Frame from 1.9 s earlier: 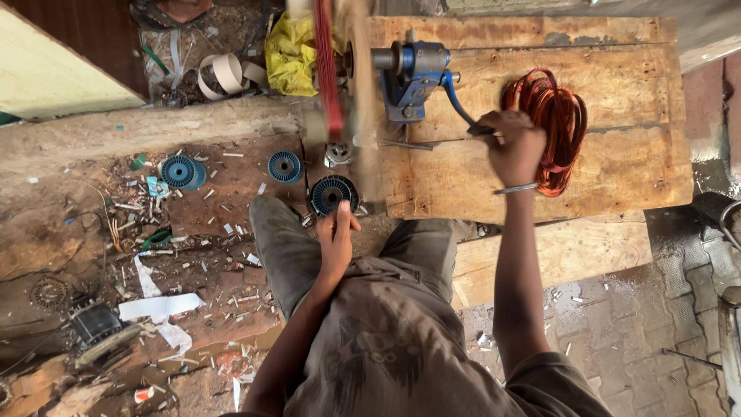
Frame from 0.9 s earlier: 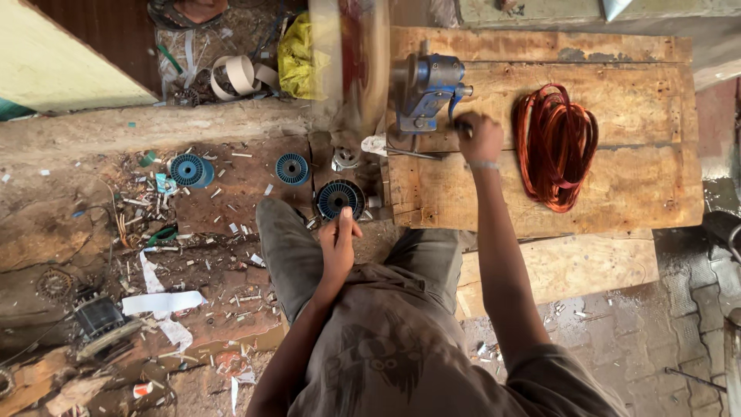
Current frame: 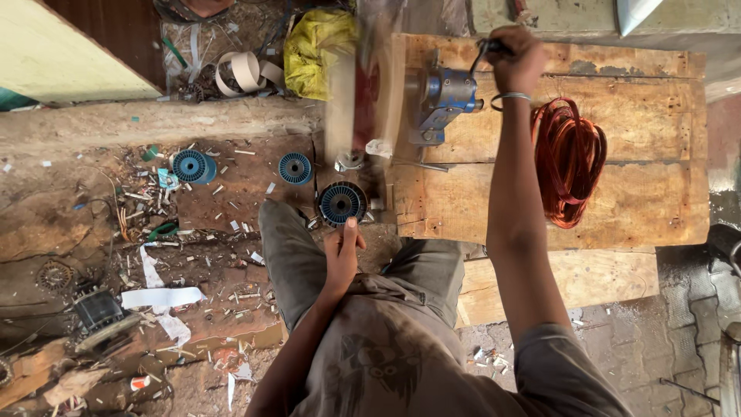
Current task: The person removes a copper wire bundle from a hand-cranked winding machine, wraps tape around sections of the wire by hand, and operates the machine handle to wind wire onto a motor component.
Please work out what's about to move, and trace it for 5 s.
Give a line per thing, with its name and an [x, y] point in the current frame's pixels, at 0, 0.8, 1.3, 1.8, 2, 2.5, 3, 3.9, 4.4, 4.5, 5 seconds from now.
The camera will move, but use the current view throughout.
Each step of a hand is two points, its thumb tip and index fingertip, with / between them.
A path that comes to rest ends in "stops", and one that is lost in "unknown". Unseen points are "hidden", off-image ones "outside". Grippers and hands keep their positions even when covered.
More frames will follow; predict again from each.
blue crank handle with black grip: [496, 46] [528, 138] [494, 52] [480, 159] [512, 155] [510, 48] [470, 122] [479, 180] stops
wooden winding arm with spools: [388, 87] [386, 85] [383, 82] [386, 80] [385, 82] [386, 93] [385, 86] [396, 91] [395, 118] hidden hidden
dark red copper wire coil: [365, 93] [354, 77] [357, 66] [363, 64] [362, 69] [356, 102] [354, 74] [355, 74] hidden hidden hidden
left hand: [351, 223]/[360, 247] [353, 225]/[360, 251] [353, 225]/[358, 251] [355, 222]/[361, 249] [354, 224]/[360, 250] [349, 220]/[354, 249] [360, 191]/[353, 221] [336, 178]/[319, 138] [377, 110]/[375, 99] [361, 106]/[360, 105] [326, 91]/[333, 72]
right hand: [492, 52]/[493, 42] [523, 127]/[527, 115] [486, 53]/[490, 42] [474, 159]/[476, 147] [506, 148]/[513, 130] [502, 48]/[515, 26] [467, 122]/[470, 114] [434, 67]/[426, 50] [405, 91]/[409, 92] [356, 141]/[341, 104] [353, 98]/[350, 94]

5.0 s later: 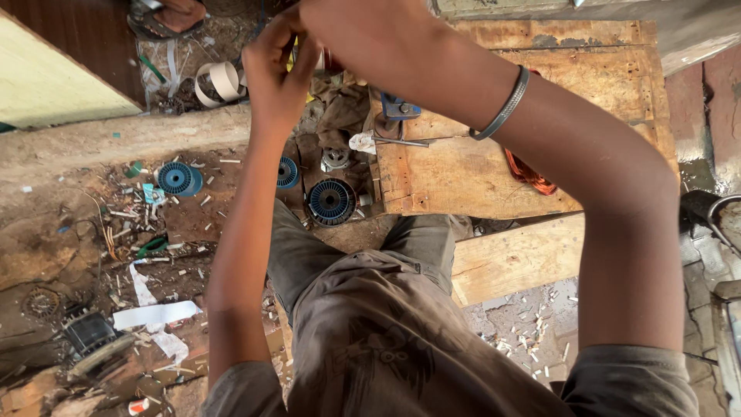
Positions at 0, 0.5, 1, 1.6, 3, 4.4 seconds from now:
wooden winding arm with spools: hidden hidden hidden [380, 74] [368, 70] [367, 60]
dark red copper wire coil: hidden [331, 59] [335, 62] [345, 79] [327, 61] [324, 42]
left hand: [312, 34]/[317, 14] [303, 48]/[317, 26] [312, 49]/[319, 28] [333, 64]/[335, 65] [326, 87]/[335, 103] outside
right hand: [337, 30]/[334, 26] [340, 40]/[350, 40] [340, 47]/[358, 44] [408, 123]/[418, 111] [406, 62]/[411, 76] [324, 105]/[314, 106]

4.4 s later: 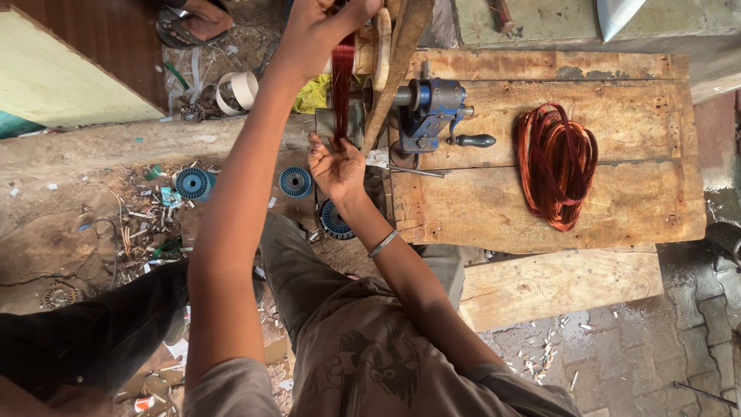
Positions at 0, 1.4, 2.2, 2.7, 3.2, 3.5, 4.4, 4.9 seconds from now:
dark red copper wire coil: [342, 81] [380, 239] [389, 235] [384, 252] [381, 247] [378, 265] hidden hidden
thin copper wire coil: hidden hidden hidden hidden hidden hidden [521, 196] [438, 230]
left hand: [366, 9]/[357, 17] [373, 219]/[371, 218] [375, 214]/[383, 203] [368, 205]/[376, 197] [372, 226]/[377, 225] [371, 229]/[375, 232] [401, 232]/[398, 191] [393, 199]/[389, 196]
right hand: [339, 137]/[329, 137] [387, 227]/[391, 220] [403, 188]/[406, 196] [392, 207]/[392, 201] [394, 218]/[397, 228] [390, 236]/[395, 245] [545, 252]/[535, 253] [496, 242]/[485, 249]

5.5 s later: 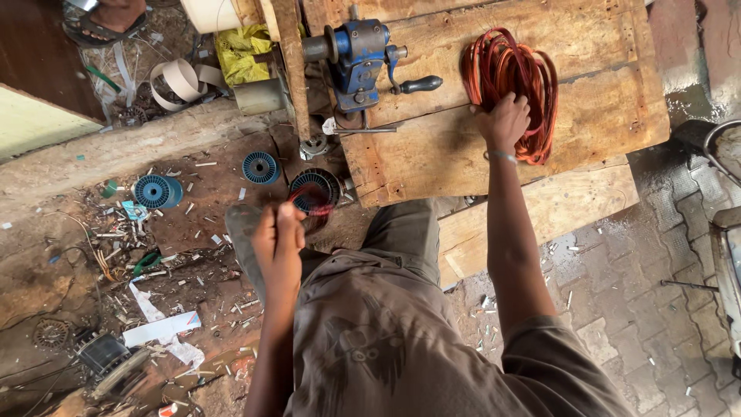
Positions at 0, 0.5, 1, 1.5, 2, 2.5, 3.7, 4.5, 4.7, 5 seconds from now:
dark red copper wire coil: [310, 199] [299, 200] [306, 199] [308, 196] [301, 204] [301, 205] [300, 207] [290, 239] [315, 248] [278, 253]
thick bundle of copper wire coils: [512, 88] [512, 88] [509, 92] [510, 87] [550, 98] [586, 92] [560, 104] [625, 180] [489, 224] [266, 286]
thin copper wire coil: [492, 79] [482, 66] hidden hidden hidden hidden hidden hidden hidden hidden
left hand: [289, 207]/[301, 216] [276, 203]/[290, 217] [282, 199]/[295, 213] [284, 198]/[296, 212] [276, 199]/[289, 213] [272, 199]/[286, 213] [266, 203]/[282, 217] [320, 234]/[310, 192] [386, 237]/[387, 197] [373, 218]/[374, 201]
right hand: [472, 110]/[511, 96] [479, 107]/[495, 96] [509, 97]/[516, 102] [496, 96]/[506, 101] [536, 91]/[538, 97] [599, 70]/[595, 80] [525, 117]/[547, 121] [612, 207]/[646, 180] [457, 220]/[479, 207] [354, 233]/[360, 211]

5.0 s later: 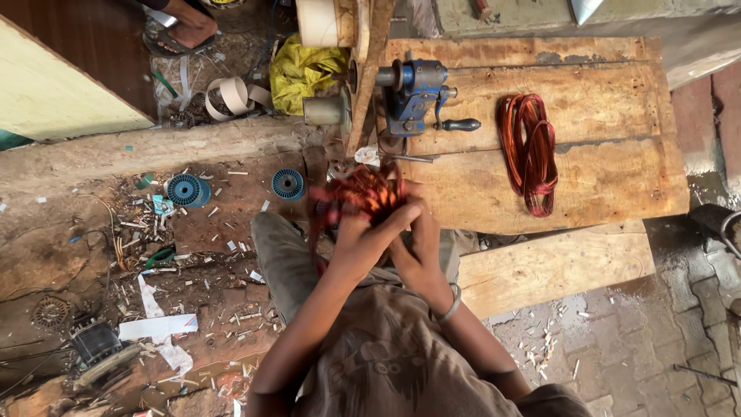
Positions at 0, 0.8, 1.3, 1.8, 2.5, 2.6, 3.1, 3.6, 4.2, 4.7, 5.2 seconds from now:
dark red copper wire coil: [324, 226] [309, 234] [304, 232] [312, 231] [318, 230] [319, 232] [319, 226] [317, 226] [321, 206] [325, 191] [335, 192]
thick bundle of copper wire coils: [365, 197] [340, 204] [336, 201] [347, 201] [362, 199] [364, 199] [371, 196] [372, 197] [344, 195] [299, 208] [307, 209]
dark red copper wire coil: [541, 168] [541, 168] [541, 168] [541, 168] [541, 168] [541, 168] [541, 168] [541, 168] [541, 168] [538, 137] [530, 135]
left hand: [414, 207]/[415, 193] [378, 209]/[371, 182] [367, 213]/[365, 190] [370, 221]/[368, 190] [377, 229]/[378, 201] [377, 232]/[378, 209] [376, 240]/[376, 221] [378, 241]/[379, 222] [356, 212]/[351, 196] [313, 201]/[305, 195] [321, 202]/[313, 196]
right hand: [390, 223]/[399, 204] [388, 196]/[381, 195] [373, 200]/[371, 204] [370, 202]/[367, 195] [374, 205]/[381, 194] [371, 209]/[381, 193] [370, 211]/[385, 176] [371, 218]/[387, 177] [379, 229]/[383, 194] [537, 131]/[536, 132] [509, 124]/[517, 125]

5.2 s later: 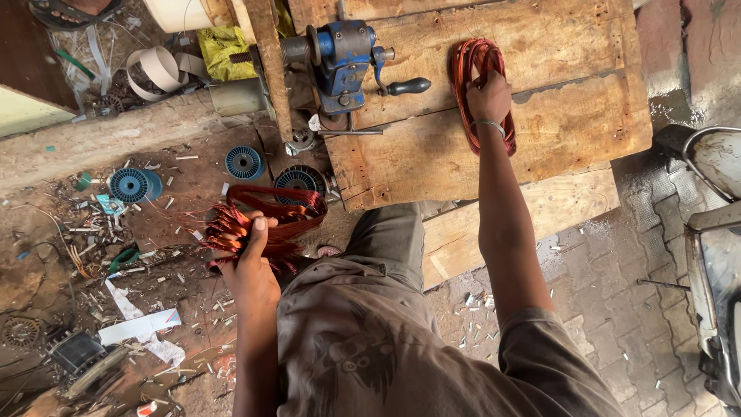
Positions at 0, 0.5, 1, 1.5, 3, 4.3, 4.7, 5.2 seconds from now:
dark red copper wire coil: [276, 208] [272, 209] [261, 218] hidden hidden hidden hidden hidden
thick bundle of copper wire coils: [245, 235] [242, 235] [230, 246] [230, 232] [250, 240] [294, 254] [284, 252] [244, 263]
dark red copper wire coil: [496, 93] [499, 79] [530, 92] [608, 182] [287, 234] hidden hidden hidden
left hand: [261, 224]/[250, 218] [256, 223]/[245, 219] [244, 233]/[236, 228] [244, 229]/[226, 220] [288, 239]/[282, 230] [312, 295]/[285, 289] [298, 296]/[288, 265] [247, 278]/[255, 265]
right hand: [471, 83]/[480, 83] [489, 72]/[497, 71] [538, 71]/[539, 81] [631, 184]/[601, 194] [297, 256]/[300, 250] [303, 275]/[260, 246] [290, 251]/[275, 227] [295, 266]/[281, 197]

